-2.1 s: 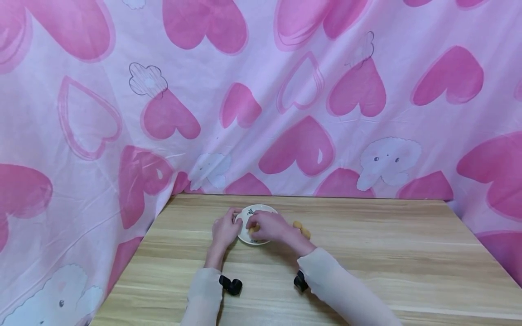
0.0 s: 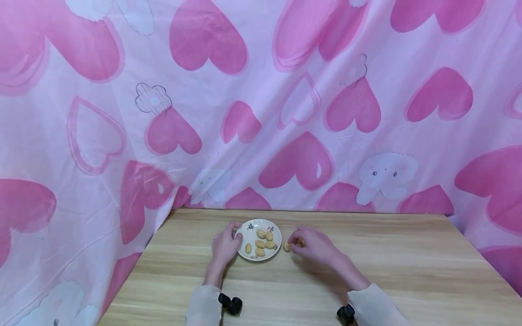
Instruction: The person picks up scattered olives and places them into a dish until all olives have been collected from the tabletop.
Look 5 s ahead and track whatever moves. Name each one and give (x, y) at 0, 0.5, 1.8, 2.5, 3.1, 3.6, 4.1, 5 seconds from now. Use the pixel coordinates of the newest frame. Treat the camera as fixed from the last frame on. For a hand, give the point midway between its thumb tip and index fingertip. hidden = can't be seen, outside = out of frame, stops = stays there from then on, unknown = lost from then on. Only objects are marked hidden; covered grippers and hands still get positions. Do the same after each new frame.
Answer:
yellow-brown olive: hidden hidden (306, 248) (292, 240) (270, 233) (257, 232) (250, 235) (250, 238)
right hand: (291, 248) (301, 248) (305, 251) (291, 241) (269, 235) (255, 234) stops

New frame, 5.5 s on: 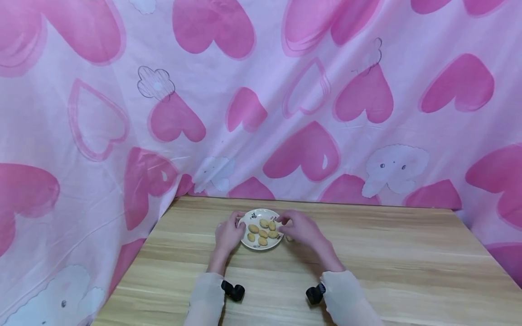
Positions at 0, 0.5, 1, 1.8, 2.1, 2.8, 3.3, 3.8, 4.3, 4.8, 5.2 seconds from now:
yellow-brown olive: (299, 241) (299, 241) (299, 239) (294, 234) (291, 232) (273, 222) (260, 219) (252, 217) (254, 220) stops
right hand: (279, 227) (291, 232) (298, 239) (295, 237) (292, 234) (274, 224) (258, 220) (251, 218) (253, 222) (260, 218) (269, 218)

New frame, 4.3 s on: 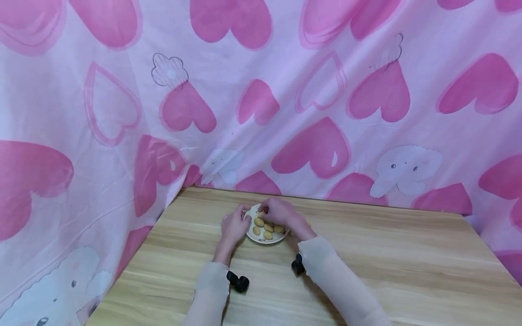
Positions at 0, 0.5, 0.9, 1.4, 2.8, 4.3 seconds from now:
yellow-brown olive: (295, 232) (295, 232) (295, 232) (295, 232) (295, 236) (281, 213)
right hand: (260, 216) (267, 212) (276, 213) (286, 217) (297, 239) (282, 214)

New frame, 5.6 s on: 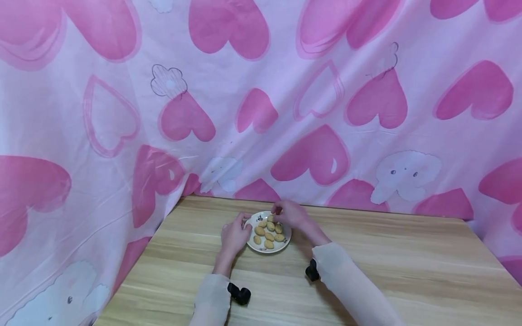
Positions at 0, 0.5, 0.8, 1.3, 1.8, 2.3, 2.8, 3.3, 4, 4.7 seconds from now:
yellow-brown olive: (306, 236) (306, 236) (306, 236) (306, 236) (308, 234) (308, 233) (302, 228) (290, 220) (281, 218) (280, 223)
right hand: (273, 218) (284, 219) (292, 222) (302, 227) (308, 233) (307, 238) (302, 232) (288, 224) (280, 221) (287, 227)

